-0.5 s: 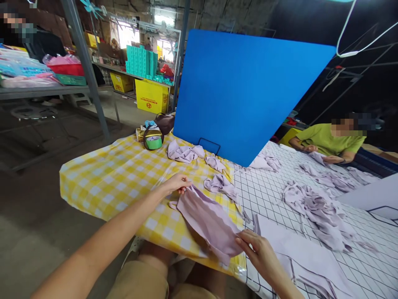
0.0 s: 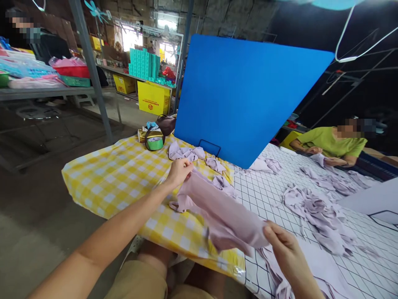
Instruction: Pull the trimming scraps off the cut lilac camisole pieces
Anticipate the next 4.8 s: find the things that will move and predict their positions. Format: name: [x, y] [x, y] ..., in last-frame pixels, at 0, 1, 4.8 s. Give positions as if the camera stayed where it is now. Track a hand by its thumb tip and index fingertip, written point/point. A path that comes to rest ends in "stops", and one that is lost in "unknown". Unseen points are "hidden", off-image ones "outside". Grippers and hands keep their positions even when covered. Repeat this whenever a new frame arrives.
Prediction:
lilac camisole: [219, 212] [213, 210] [208, 254]
left hand: [192, 167]/[190, 171] [224, 235]/[224, 236] [151, 202]/[150, 206]
right hand: [265, 225]/[264, 240] [239, 203]/[239, 214] [269, 254]/[268, 257]

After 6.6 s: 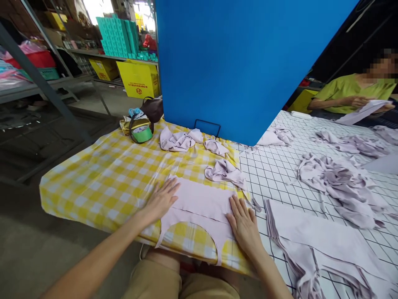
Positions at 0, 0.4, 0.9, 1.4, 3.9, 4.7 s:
lilac camisole: [200, 209] [197, 205] [200, 207] [197, 207] [192, 207] [194, 207]
left hand: [176, 195]/[181, 184] [159, 187]/[167, 175] [168, 197]/[172, 183] [172, 203]/[173, 185] [243, 242]/[248, 228] [234, 260]/[232, 266]
right hand: [229, 212]/[230, 197] [235, 208]/[235, 192] [239, 205]/[237, 191] [229, 205]/[228, 193] unknown

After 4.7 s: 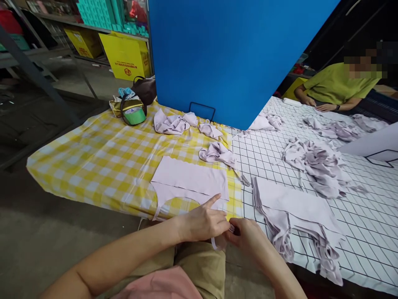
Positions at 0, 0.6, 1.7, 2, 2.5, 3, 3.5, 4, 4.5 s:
left hand: [223, 222]/[221, 228] [218, 220]/[218, 223] [204, 192]/[204, 192] [205, 190]/[205, 190] [208, 188]/[204, 189] [208, 189]/[204, 189] [207, 189]/[206, 189] [207, 189]/[206, 189] [178, 184]/[184, 173]
right hand: [229, 230]/[231, 240] [224, 233]/[227, 236] [215, 193]/[214, 197] [211, 186]/[209, 190] [208, 184]/[204, 186] [207, 183]/[204, 186] [214, 188]/[209, 193] [213, 187]/[209, 192] [212, 218]/[215, 209]

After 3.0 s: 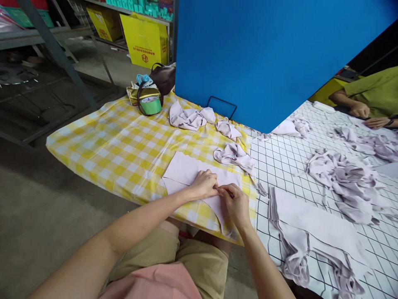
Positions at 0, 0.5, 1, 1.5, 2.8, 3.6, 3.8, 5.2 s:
left hand: [220, 192]/[215, 192] [219, 193]/[218, 192] [218, 193]/[218, 193] [190, 183]/[196, 172] [175, 199]/[181, 182] [173, 191]/[178, 190] [177, 197]/[178, 201] [188, 183]/[188, 182]
right hand: [221, 187]/[217, 190] [227, 193]/[221, 197] [226, 191]/[221, 196] [223, 226]/[226, 216] [174, 272]/[173, 259] [181, 204]/[178, 221] [178, 201]/[177, 218] [195, 181]/[194, 185]

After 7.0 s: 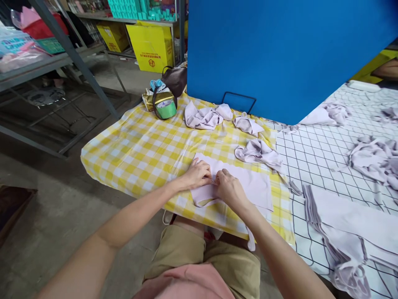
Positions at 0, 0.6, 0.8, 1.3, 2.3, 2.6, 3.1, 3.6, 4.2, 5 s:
lilac camisole: [232, 184] [232, 183] [232, 183] [233, 185] [232, 187] [227, 186] [231, 182] [256, 157] [232, 206] [231, 210]
left hand: [213, 183]/[210, 183] [214, 182]/[209, 184] [214, 182]/[211, 184] [209, 186]/[210, 185] [204, 177]/[208, 166] [199, 160]/[195, 156] [201, 154]/[198, 154] [218, 133]/[214, 130] [183, 202]/[190, 206] [182, 205]/[188, 211]
right hand: [219, 181]/[216, 181] [220, 180]/[216, 181] [217, 181]/[212, 180] [218, 194]/[219, 191] [233, 247]/[232, 237] [272, 185]/[275, 189] [272, 178]/[275, 182] [325, 157]/[325, 162] [288, 242]/[283, 243] [289, 253]/[276, 247]

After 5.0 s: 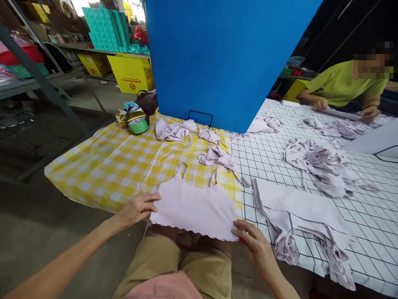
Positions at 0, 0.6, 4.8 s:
lilac camisole: [194, 208] [322, 253] [278, 198]
left hand: [150, 209]/[156, 214] [258, 203]/[248, 208] unknown
right hand: [240, 237]/[232, 234] outside [234, 124]/[235, 128]

